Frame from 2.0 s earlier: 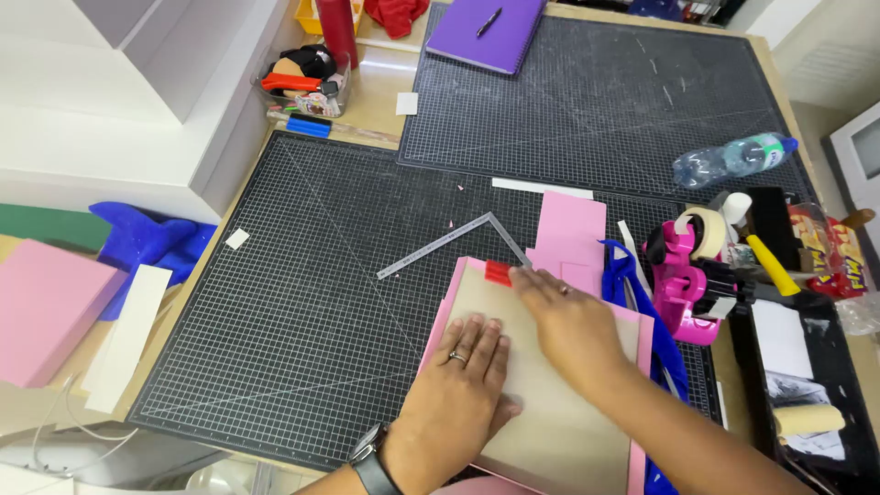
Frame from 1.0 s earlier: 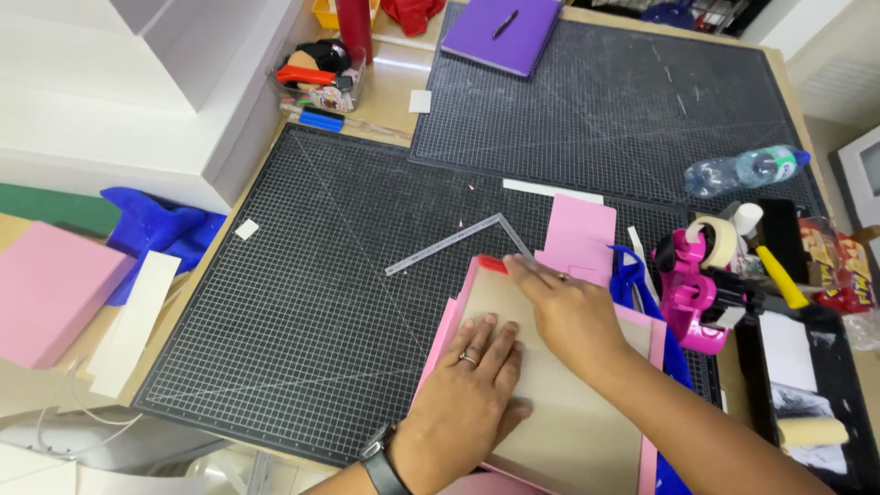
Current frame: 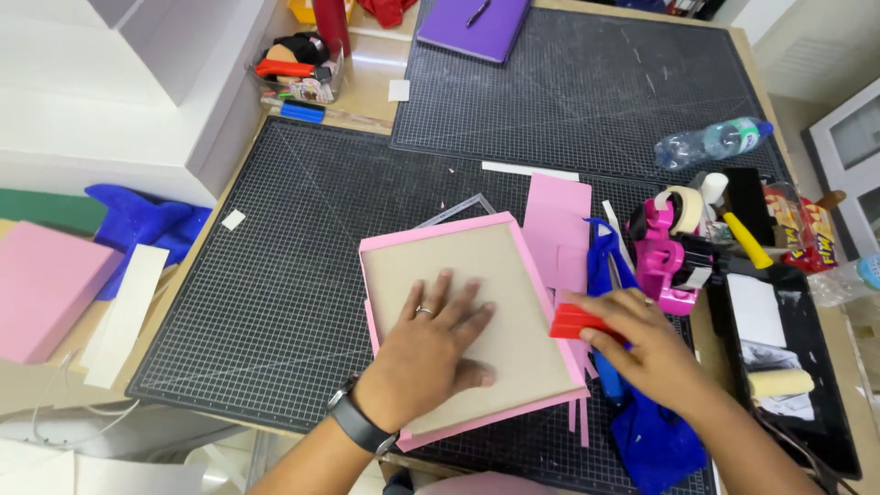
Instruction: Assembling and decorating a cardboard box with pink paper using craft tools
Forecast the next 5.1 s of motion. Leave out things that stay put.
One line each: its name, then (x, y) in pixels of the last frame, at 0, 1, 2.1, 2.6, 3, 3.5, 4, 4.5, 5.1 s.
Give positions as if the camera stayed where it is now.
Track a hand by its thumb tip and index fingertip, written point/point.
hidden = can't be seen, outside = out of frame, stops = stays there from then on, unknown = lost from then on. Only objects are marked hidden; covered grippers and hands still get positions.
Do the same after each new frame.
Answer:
cardboard panel with pink paper edges: (470, 327) (475, 330) (474, 330) (476, 324) (448, 313) (481, 318) (487, 326) stops
red plastic squeegee: (577, 322) (584, 348) (526, 208) (449, 218) (550, 260) (567, 451) (628, 357) (572, 251) (630, 450)
left hand: (492, 376)/(493, 305) (493, 386)/(493, 312) (494, 387)/(494, 324) (467, 480)/(483, 482) (364, 389)/(372, 390) (430, 235)/(452, 204) (533, 300)/(534, 266) (528, 305)/(530, 272) (535, 298)/(532, 270)
right hand: (588, 333)/(569, 295) (593, 355)/(567, 323) (530, 212)/(514, 189) (446, 244)/(468, 232) (532, 286)/(547, 281) (524, 471)/(537, 472) (612, 373)/(608, 355) (571, 259)/(561, 238) (624, 451)/(594, 423)

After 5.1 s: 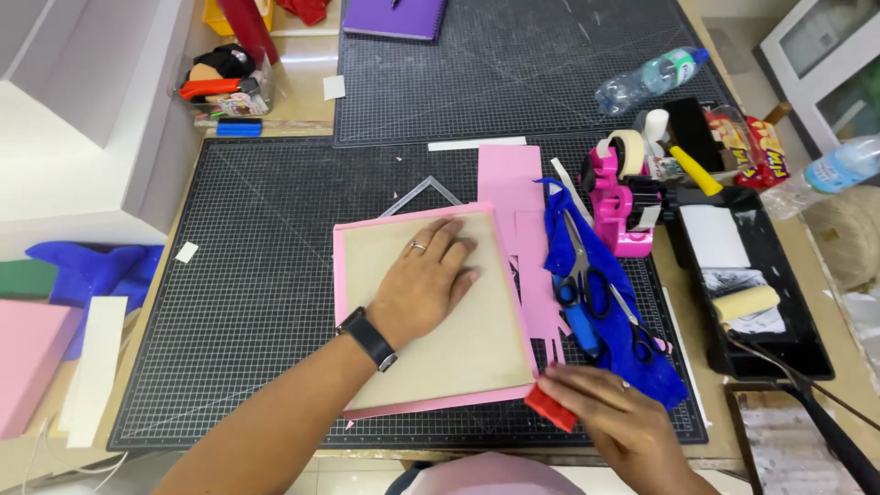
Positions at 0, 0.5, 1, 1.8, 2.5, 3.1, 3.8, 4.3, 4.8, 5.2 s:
cardboard panel with pink paper edges: (433, 311) (438, 308) (442, 299) (446, 300) (446, 294) (440, 302) (440, 310) (439, 310) (438, 321) (437, 319)
red plastic squeegee: (551, 407) (554, 377) (558, 390) stops
long thin glue brush: (814, 389) (814, 389) (815, 362) (843, 322) (764, 262) (794, 253) (630, 253) (677, 341) (631, 359) (634, 386)
left hand: (477, 273)/(471, 245) (552, 339)/(537, 252) (557, 335)/(550, 260) (559, 338)/(553, 260) (546, 370)/(555, 283) (541, 393)/(546, 315) (550, 430)/(552, 342) (543, 482)/(564, 409) (478, 302)/(552, 240) (479, 304)/(557, 268)
right hand: (578, 405)/(545, 384) (551, 388)/(560, 363) (876, 386)/outside (839, 317)/(835, 321) (754, 264)/(754, 267) (782, 245)/(776, 246) (614, 245)/(597, 251) (650, 331)/(631, 336) (595, 323)/(580, 337) (600, 364)/(583, 366)

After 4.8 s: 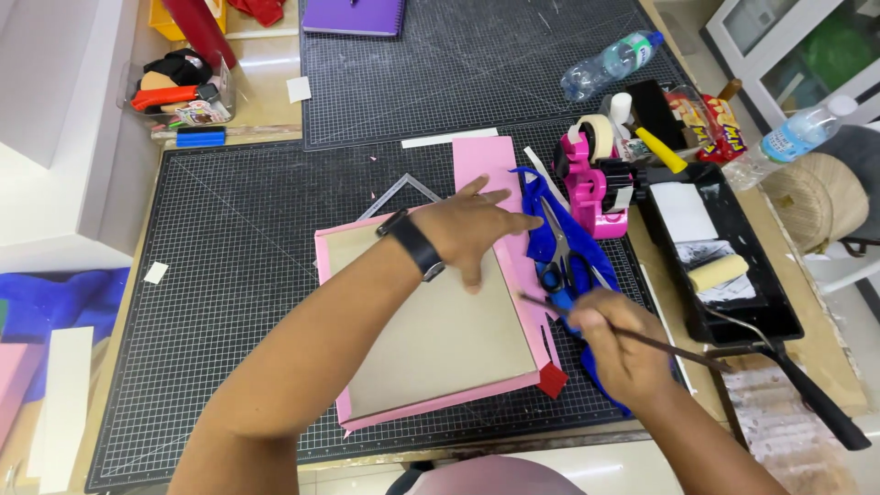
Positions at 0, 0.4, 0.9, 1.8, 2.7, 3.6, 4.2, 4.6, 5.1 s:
long thin glue brush: (626, 334) (630, 359) (697, 397) (684, 327) (654, 272) (616, 231) (578, 196) (587, 280) (606, 235)
left hand: (467, 294)/(535, 226) (468, 296)/(541, 253) (472, 299)/(547, 259) (480, 316)/(544, 280) (474, 287)/(534, 249) (472, 262)/(528, 219) (468, 251)/(521, 204) (460, 239)/(513, 190) (464, 238)/(512, 189)
right hand: (586, 303)/(572, 318) (594, 342)/(577, 347) (649, 378)/(635, 392) (662, 309)/(637, 335) (622, 264)/(610, 289) (595, 223)/(587, 238) (549, 198)/(548, 226) (543, 270)/(542, 274) (585, 221)/(577, 253)

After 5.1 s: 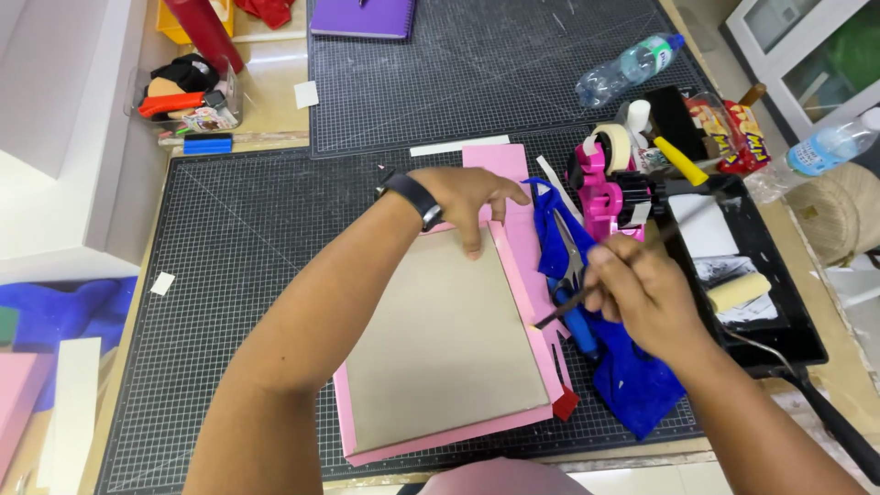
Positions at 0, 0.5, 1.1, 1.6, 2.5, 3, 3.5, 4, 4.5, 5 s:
long thin glue brush: (619, 268) (609, 194) (586, 247) (592, 178) (553, 145) (557, 154) (568, 162) (567, 177) (580, 199) (595, 204)
left hand: (470, 260)/(520, 209) (473, 251)/(517, 207) (470, 253)/(514, 207) (469, 253)/(512, 204) (467, 253)/(506, 196) stops
right hand: (597, 253)/(588, 285) (579, 188)/(569, 214) (551, 238)/(542, 251) (565, 169)/(556, 202) (533, 139)/(530, 168) (543, 144)/(540, 174) (547, 156)/(543, 183) (541, 169)/(536, 195) (550, 186)/(547, 213) (562, 186)/(557, 216)

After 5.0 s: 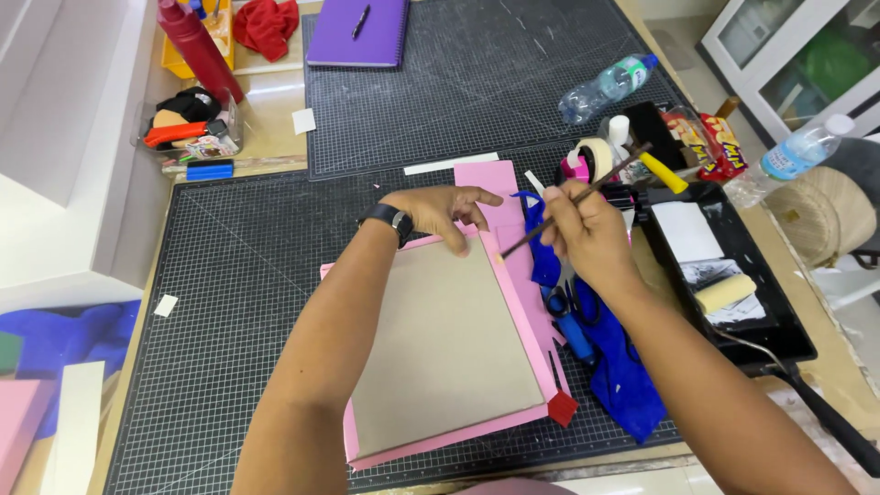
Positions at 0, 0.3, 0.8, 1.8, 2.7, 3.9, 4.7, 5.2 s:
cardboard panel with pink paper edges: (440, 344) (441, 343) (441, 337) (441, 337) (429, 335) (419, 334) (419, 328) (438, 323)
red plastic squeegee: (561, 408) (561, 408) (561, 408) (561, 408) (545, 335) (559, 423) (654, 320) (646, 426)
long thin glue brush: (575, 201) (595, 203) (754, 238) (734, 337) (739, 345) stops
left hand: (462, 254)/(501, 205) (463, 255)/(501, 206) (476, 227)/(502, 173) (461, 387)/(469, 332) (468, 369)/(467, 320) (470, 375)/(455, 331) (337, 319)/(275, 283) (663, 432)/(693, 393)
right hand: (549, 190)/(546, 219) (572, 192)/(563, 216) (741, 216)/(717, 233) (745, 361)/(743, 319) (547, 346)/(542, 333) (582, 421)/(553, 402) (655, 325)/(651, 318) (653, 441)/(637, 421)

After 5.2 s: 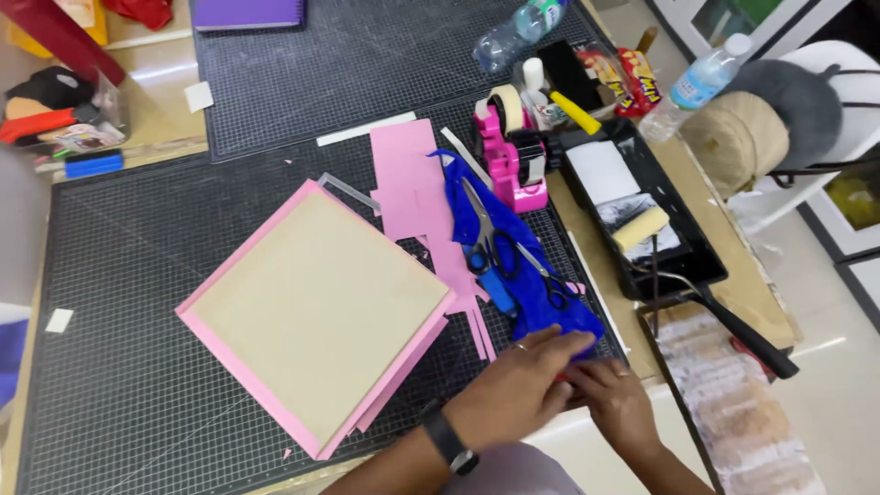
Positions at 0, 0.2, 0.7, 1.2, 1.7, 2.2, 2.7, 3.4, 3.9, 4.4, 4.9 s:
cardboard panel with pink paper edges: (316, 313) (316, 313) (316, 313) (351, 317) (376, 318) (360, 330) (352, 329) (342, 323) (330, 326) (334, 329) (339, 321)
red plastic squeegee: (564, 375) (577, 356) (555, 328) (469, 249) (454, 183) (287, 224) (297, 254) (295, 216) (265, 225) (248, 230) (194, 257)
left hand: (565, 383)/(593, 339) (545, 365)/(570, 319) (415, 404)/(425, 333) (229, 369)/(161, 296) (401, 272)/(385, 208) (377, 286)/(368, 246) (382, 296)/(345, 207) (369, 320)/(329, 241) (355, 321)/(325, 245) (338, 291)/(294, 233) (346, 345)/(315, 290)
right hand: (581, 386)/(565, 369) (590, 371)/(575, 355) (571, 317)/(556, 307) (499, 237)/(494, 238) (508, 194)/(504, 174) (413, 244)/(377, 216) (420, 281)/(383, 248) (430, 232)/(389, 211) (405, 249)/(364, 220) (394, 246)/(351, 218) (363, 272)/(317, 244)

